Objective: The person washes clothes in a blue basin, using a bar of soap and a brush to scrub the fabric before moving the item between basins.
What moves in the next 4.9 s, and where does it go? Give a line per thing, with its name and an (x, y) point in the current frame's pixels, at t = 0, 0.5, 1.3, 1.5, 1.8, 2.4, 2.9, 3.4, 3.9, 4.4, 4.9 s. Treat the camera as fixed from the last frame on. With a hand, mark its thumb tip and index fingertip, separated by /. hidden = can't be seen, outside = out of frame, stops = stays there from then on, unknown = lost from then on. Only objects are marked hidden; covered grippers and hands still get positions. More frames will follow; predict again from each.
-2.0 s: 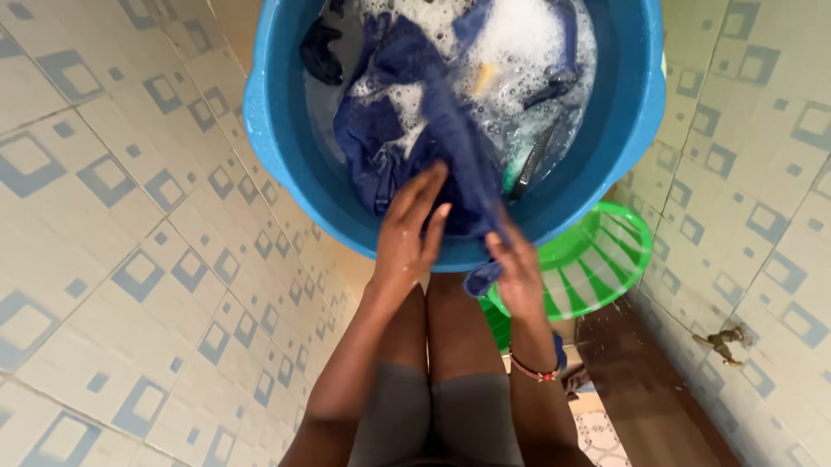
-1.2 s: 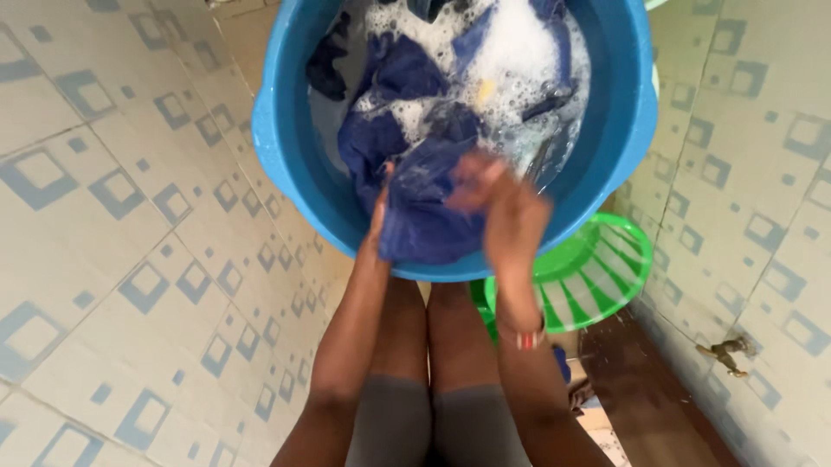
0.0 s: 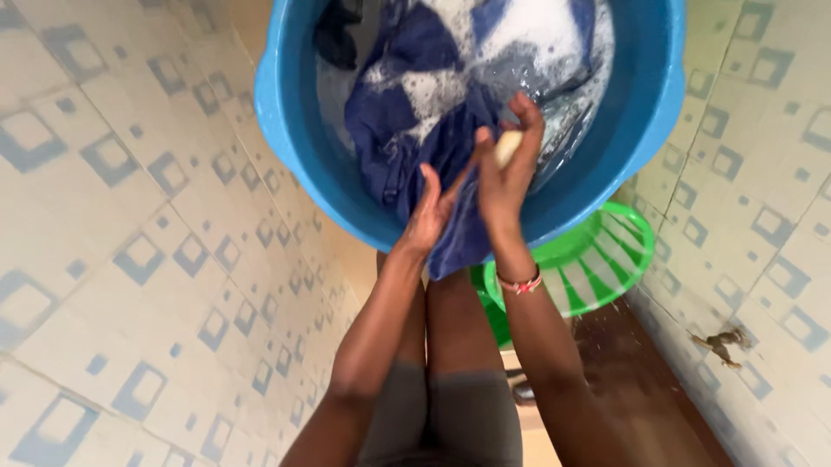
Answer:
dark blue garment: (428, 149) (431, 163) (435, 153) (434, 159) (437, 163) (439, 161) (435, 157) (419, 153) (418, 155) (416, 135) (415, 135)
yellow bar of soap: (508, 147) (520, 143) (449, 260) (472, 247) (505, 240) (504, 233) (544, 183) (504, 20) (527, 22) stops
scrub brush with green bristles: (556, 138) (556, 138) (556, 138) (556, 138) (556, 138) (556, 138) (556, 138) (556, 138) (541, 143) (494, 229) (472, 254)
left hand: (421, 165)/(480, 150) (385, 200)/(433, 178) (426, 180)/(436, 147) (427, 197)/(432, 170) (429, 233)/(435, 230) (445, 249)/(458, 246) (443, 248)/(447, 234) (380, 230)/(381, 219) (471, 178)/(476, 179) (408, 135)/(446, 164) (448, 158)/(454, 177)
right hand: (483, 133)/(519, 102) (523, 136)/(538, 112) (432, 266)/(454, 234) (447, 261)/(471, 227) (469, 256)/(508, 223) (482, 232)/(506, 210) (515, 183)/(546, 161) (539, 151)/(588, 144) (526, 147)/(544, 134) (519, 233)/(539, 199) (506, 259)/(541, 219)

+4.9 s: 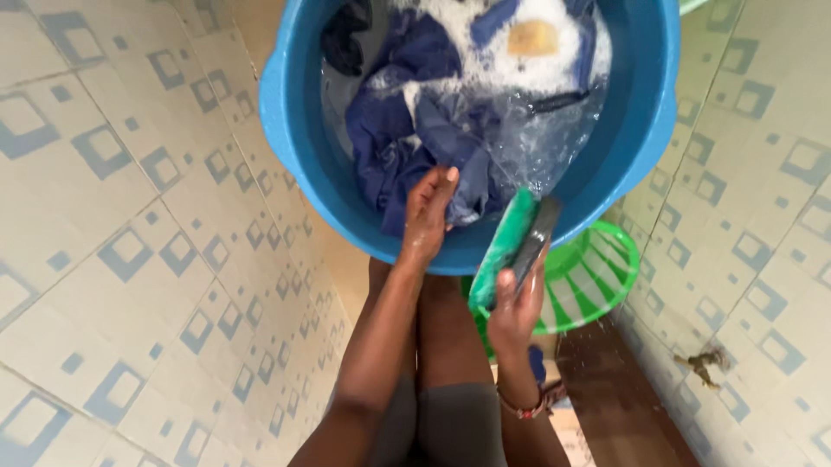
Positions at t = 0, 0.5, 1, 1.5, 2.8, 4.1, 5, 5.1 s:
dark blue garment: (422, 145) (425, 150) (430, 151) (427, 135) (432, 150) (417, 159) (414, 170) (417, 188)
scrub brush with green bristles: (515, 249) (491, 212) (555, 175) (501, 202) (519, 178) (523, 198) (505, 93) (505, 93)
left hand: (453, 170)/(458, 189) (426, 162)/(443, 158) (391, 142)/(412, 126) (414, 134)/(436, 125) (409, 159)/(422, 137) (389, 223)/(400, 214) (409, 261)/(405, 231) (406, 257)/(400, 231)
right hand: (508, 271)/(543, 234) (482, 230)/(497, 209) (535, 193)/(589, 176) (466, 232)/(517, 193) (500, 196)/(534, 171) (519, 195)/(545, 175) (437, 174)/(436, 149) (434, 194)/(438, 160)

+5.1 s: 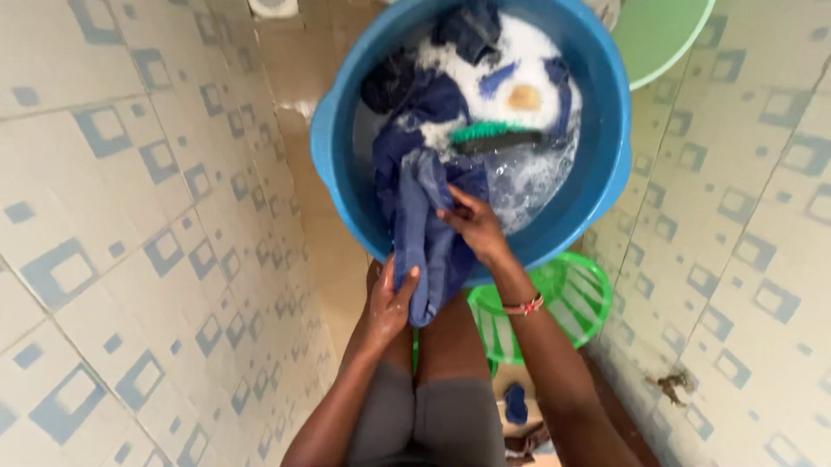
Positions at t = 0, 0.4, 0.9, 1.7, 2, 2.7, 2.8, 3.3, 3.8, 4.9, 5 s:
dark blue garment: (426, 208) (433, 189) (446, 189) (470, 211) (477, 222) (461, 220) (464, 220) (449, 231) (441, 215) (438, 193) (444, 197)
yellow bar of soap: (523, 99) (523, 99) (523, 99) (523, 99) (523, 99) (523, 99) (523, 99) (523, 99) (523, 99) (455, 246) (422, 249)
left hand: (415, 264)/(409, 243) (429, 262)/(421, 241) (454, 288)/(448, 267) (453, 166)/(458, 154) (407, 214)/(419, 198) (362, 246)/(361, 239) (359, 247)/(354, 243) (359, 271)/(370, 274) (416, 222)/(416, 222) (396, 226)/(449, 223) (401, 236)/(447, 223)
right hand: (439, 214)/(444, 186) (464, 234)/(456, 231) (471, 275)/(477, 256) (519, 326)/(532, 289) (601, 307)/(617, 287) (579, 295)/(579, 281) (581, 297)/(583, 282) (560, 274)/(545, 281) (529, 189)/(546, 188) (444, 235)/(455, 219) (422, 243)/(436, 230)

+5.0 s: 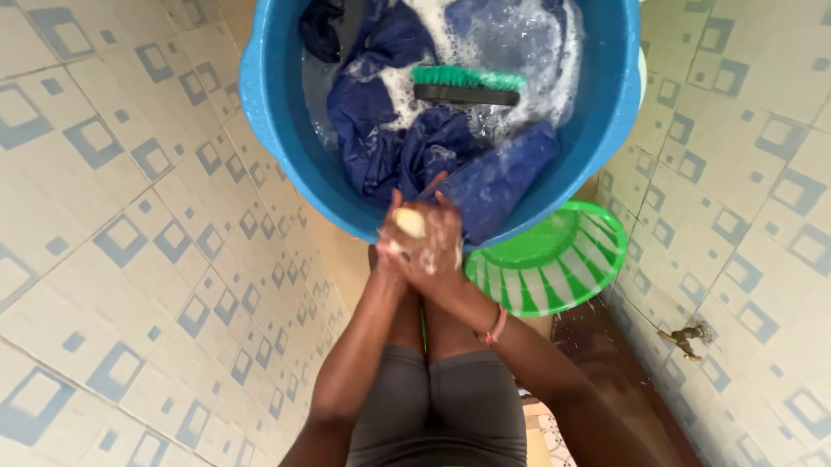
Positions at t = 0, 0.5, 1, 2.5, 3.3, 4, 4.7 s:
dark blue garment: (435, 158) (427, 146) (423, 161) (430, 163) (415, 139) (414, 160) (420, 159)
yellow bar of soap: (410, 222) (502, 207) (510, 188) (508, 244) (469, 169) (456, 190) (528, 44)
left hand: (391, 206)/(441, 188) (431, 186)/(473, 168) (466, 159)/(523, 173) (436, 157)/(430, 130) (410, 199)/(461, 184) (427, 240)/(450, 227) (403, 179)/(414, 176)
right hand: (413, 213)/(426, 198) (469, 200)/(484, 189) (483, 182)/(512, 170) (452, 253)/(487, 216) (442, 164)/(459, 144) (441, 187)/(464, 157) (492, 100)/(490, 56)

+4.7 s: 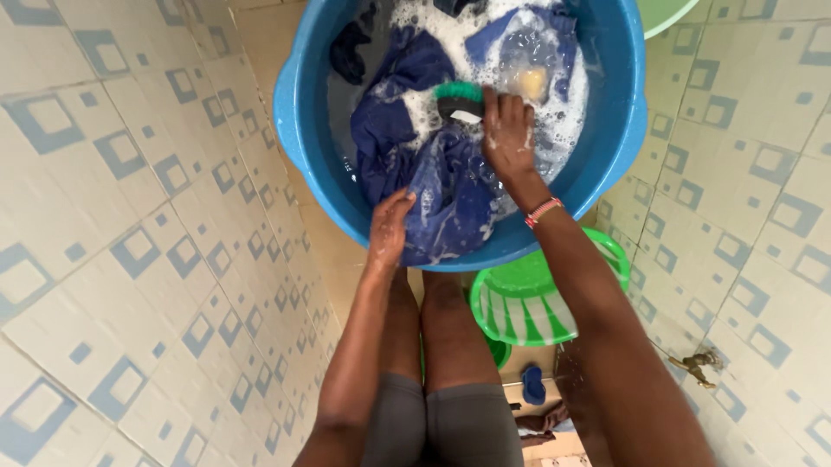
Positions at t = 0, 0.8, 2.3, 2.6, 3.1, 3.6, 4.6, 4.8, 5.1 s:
dark blue garment: (426, 175) (411, 143) (409, 152) (409, 151) (418, 154) (435, 158) (431, 172) (442, 169) (439, 153)
scrub brush with green bristles: (478, 106) (475, 155) (505, 109) (478, 141) (500, 131) (505, 137) (514, 149) (542, 182) (520, 201)
left hand: (409, 195)/(419, 192) (418, 168)/(450, 172) (442, 151)/(460, 146) (432, 158)/(474, 145) (450, 153)/(477, 143) (441, 201)/(433, 203) (460, 197)/(478, 182) (459, 246)/(446, 216) (423, 193)/(423, 195)
right hand: (495, 121)/(493, 80) (462, 180)/(488, 146) (488, 126)/(516, 90) (471, 158)/(495, 119) (495, 139)/(526, 104) (525, 149)/(534, 152) (507, 151)/(542, 121) (540, 172)/(581, 160) (525, 156)/(543, 149)

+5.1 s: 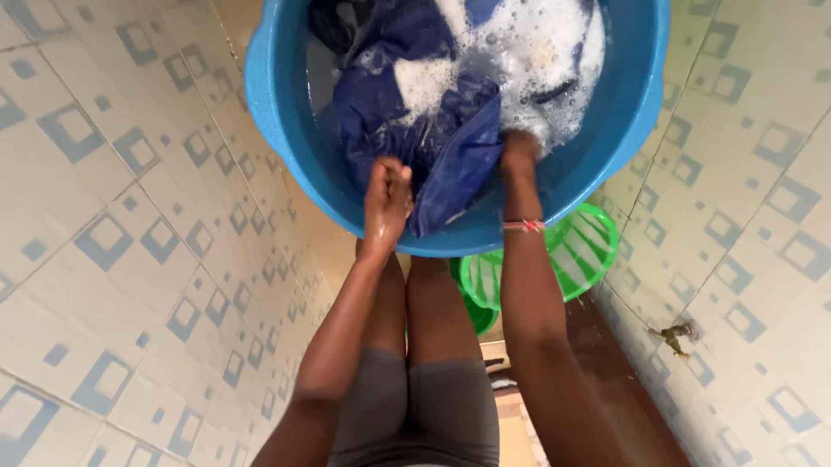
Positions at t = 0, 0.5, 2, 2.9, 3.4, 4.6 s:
scrub brush with green bristles: (507, 193) (459, 242) hidden (490, 193) (568, 95) (538, 128)
left hand: (406, 180)/(406, 181) (422, 208)/(406, 202) (441, 186)/(442, 176) (432, 158)/(451, 157) (440, 197)/(438, 210) (439, 199)/(452, 207)
right hand: (514, 134)/(533, 126) (460, 239)/(474, 203) (519, 135)/(557, 123) (472, 193)/(501, 155) (563, 113)/(591, 92) (456, 218)/(461, 213)

